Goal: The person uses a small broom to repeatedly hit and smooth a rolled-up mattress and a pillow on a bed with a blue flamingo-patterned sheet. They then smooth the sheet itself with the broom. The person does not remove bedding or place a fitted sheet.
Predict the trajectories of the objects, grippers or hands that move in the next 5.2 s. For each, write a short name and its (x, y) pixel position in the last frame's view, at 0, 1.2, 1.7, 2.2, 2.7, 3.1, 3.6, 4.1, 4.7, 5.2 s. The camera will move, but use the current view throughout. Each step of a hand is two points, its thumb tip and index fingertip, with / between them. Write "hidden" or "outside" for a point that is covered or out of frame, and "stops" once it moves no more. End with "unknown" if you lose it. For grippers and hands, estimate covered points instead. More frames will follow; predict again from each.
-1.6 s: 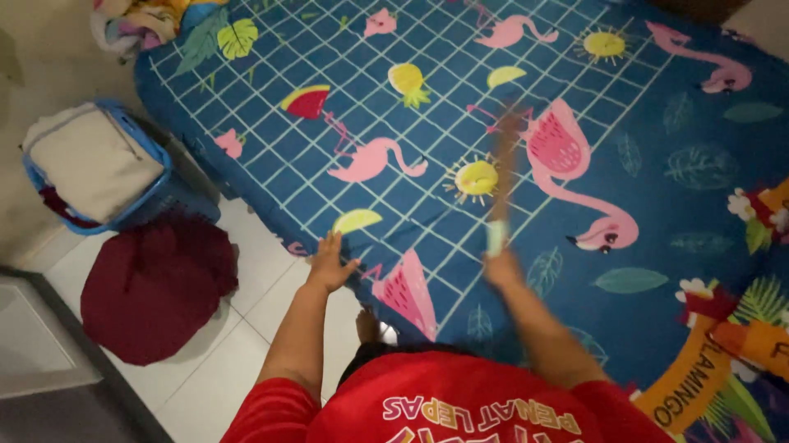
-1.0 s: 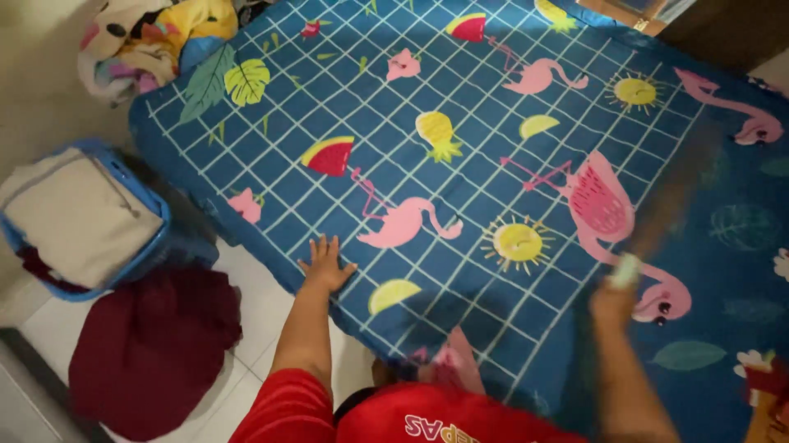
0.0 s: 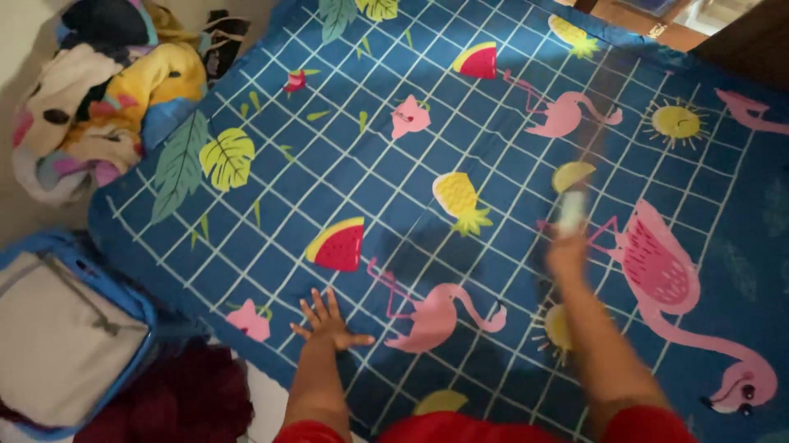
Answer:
small stick broom with mint-green handle: (584, 166) (567, 106) (270, 195) (431, 80) (328, 171) (469, 202) (528, 264) (453, 346) outside outside
left hand: (376, 342)/(328, 292) (376, 340)/(332, 291) (376, 340)/(333, 291) (379, 334)/(336, 291) (374, 339)/(331, 290) (372, 350)/(329, 301) (356, 392)/(317, 367) (394, 426)/(358, 403) outside/(448, 432) outside/(461, 428)
right hand: (553, 233)/(572, 222) (528, 151)/(537, 144) (359, 223)/(348, 193) (426, 144)/(435, 135) (379, 230)/(379, 216) (467, 280)/(479, 263) (529, 351)/(543, 332) (500, 427)/(507, 411) outside outside

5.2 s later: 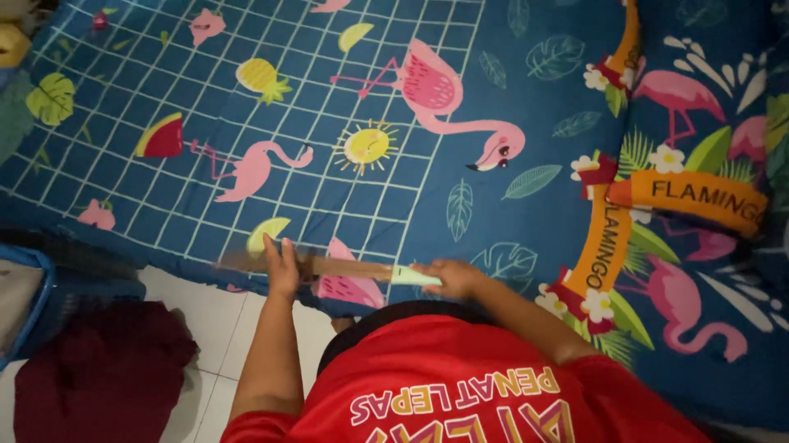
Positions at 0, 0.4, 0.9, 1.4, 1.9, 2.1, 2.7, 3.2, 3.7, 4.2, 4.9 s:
small stick broom with mint-green handle: (339, 267) (593, 127) (330, 176) (587, 72) (312, 80) (465, 6) (316, 87) (580, 61) (365, 199) (563, 189) (512, 151)
left hand: (285, 235)/(264, 230) (287, 240)/(270, 235) (307, 223)/(290, 221) (304, 191)/(276, 182) (313, 188)/(274, 174) (315, 188)/(276, 175) (318, 194)/(273, 181) (315, 200)/(273, 181) (343, 238)/(322, 212) (327, 274)/(312, 243) (334, 282)/(318, 264)
right hand: (426, 285)/(419, 265) (557, 183)/(576, 174) (413, 222)/(410, 202) (543, 127)/(556, 127) (384, 120)/(376, 122) (449, 72)/(450, 67) (372, 122)/(365, 129) (552, 129)/(567, 134) (446, 239)/(443, 220) (546, 251)/(563, 242) (502, 213)/(516, 202)

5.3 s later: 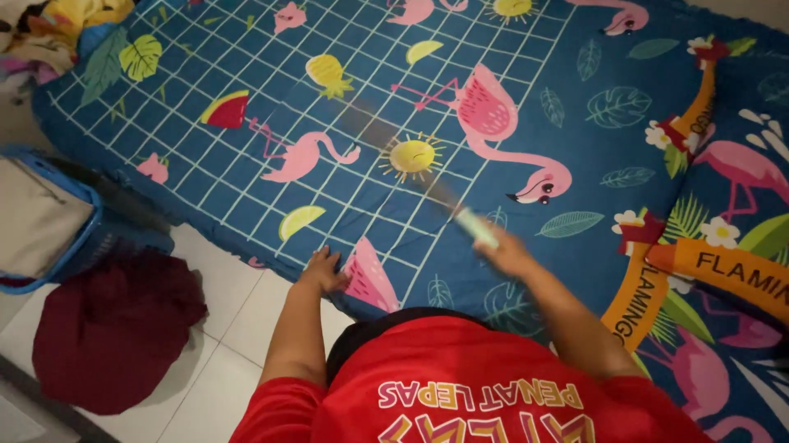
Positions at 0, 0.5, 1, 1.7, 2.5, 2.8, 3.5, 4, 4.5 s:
small stick broom with mint-green handle: (425, 182) (399, 219) (481, 176) (363, 209) (374, 212) (415, 165) (417, 172) (397, 129) (429, 115)
left hand: (347, 275)/(339, 254) (346, 278)/(341, 255) (357, 281)/(348, 260) (389, 254)/(384, 250) (387, 256)/(389, 247) (415, 238)/(419, 229) (282, 239)/(280, 229) (201, 224)/(200, 216) (234, 244)/(242, 234)
right hand: (476, 246)/(481, 230) (451, 281)/(456, 263) (476, 248)/(495, 234) (389, 265)/(390, 263) (445, 254)/(451, 212) (411, 276)/(431, 229) (384, 243)/(404, 228) (377, 191)/(399, 169) (393, 321)/(410, 305)

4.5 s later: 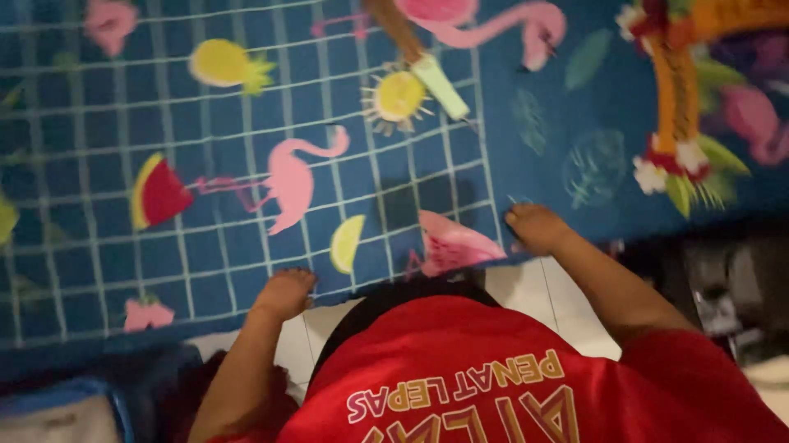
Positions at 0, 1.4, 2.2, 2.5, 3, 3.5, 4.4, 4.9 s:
blue flamingo-patterned bed sheet: (360, 34) (361, 45) (357, 43) (348, 47) (334, 49) (262, 67) (248, 66) (271, 159)
left hand: (312, 301)/(308, 287) (401, 285)/(396, 280) (320, 321)/(312, 316) (234, 364)/(230, 354) (120, 388)/(119, 381) (32, 371)/(34, 365) outside outside
right hand: (510, 250)/(512, 225) (599, 243)/(600, 245) (530, 253)/(530, 243) (377, 261)/(398, 243) (328, 267)/(344, 253) (250, 235)/(283, 231) (197, 315)/(205, 284) (199, 314)/(202, 307)

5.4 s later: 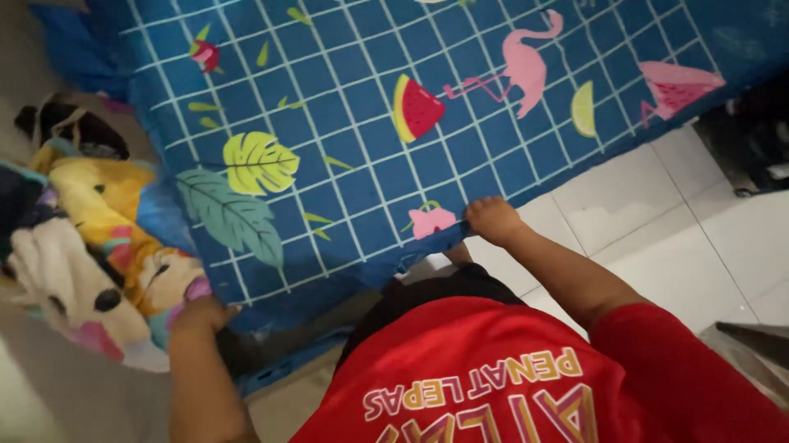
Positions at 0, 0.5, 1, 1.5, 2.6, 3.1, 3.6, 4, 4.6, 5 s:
blue flamingo-patterned bed sheet: (518, 18) outside outside outside outside outside stops
left hand: (237, 306)/(222, 307) (332, 255)/(319, 223) (367, 219)/(344, 188) (438, 169)/(415, 149) (462, 187)/(421, 144) (517, 132)/(482, 118) (542, 140)/(502, 138) (540, 141)/(502, 137) (540, 146)/(502, 142) (532, 161)/(500, 149)
right hand: (470, 224)/(469, 216) (516, 178)/(514, 180) (600, 142)/(597, 147) (651, 113)/(646, 121) (644, 109)/(641, 112) outside outside outside outside outside

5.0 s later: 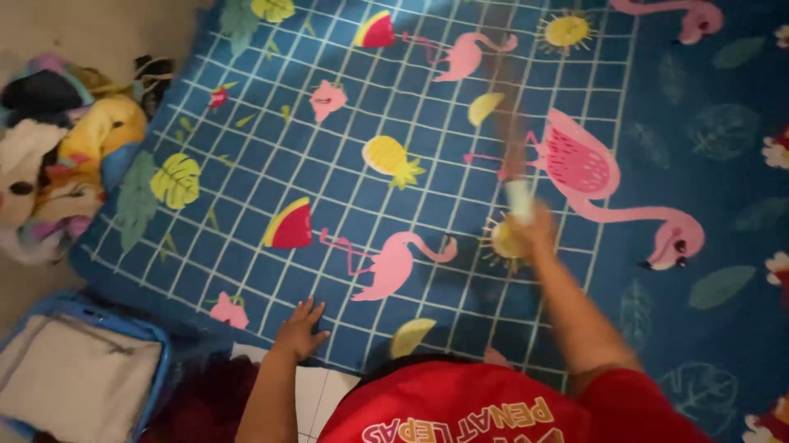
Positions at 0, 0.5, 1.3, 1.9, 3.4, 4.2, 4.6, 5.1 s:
small stick broom with mint-green handle: (513, 135) (389, 166) (545, 78) (238, 68) (277, 211) (329, 194) (275, 186) (150, 300)
left hand: (329, 333)/(323, 302) (301, 284)/(288, 258) (307, 237)/(287, 218) (304, 227)/(289, 209) (293, 313)/(279, 285) (292, 347)/(280, 321) (285, 346)/(281, 321) (243, 355)/(250, 333)
right hand: (507, 217)/(518, 207) (418, 238)/(428, 223) (513, 147)/(516, 144) (295, 124)/(289, 108) (339, 272)/(340, 253) (366, 254)/(376, 238) (324, 251)/(335, 230) (231, 318)/(237, 306)

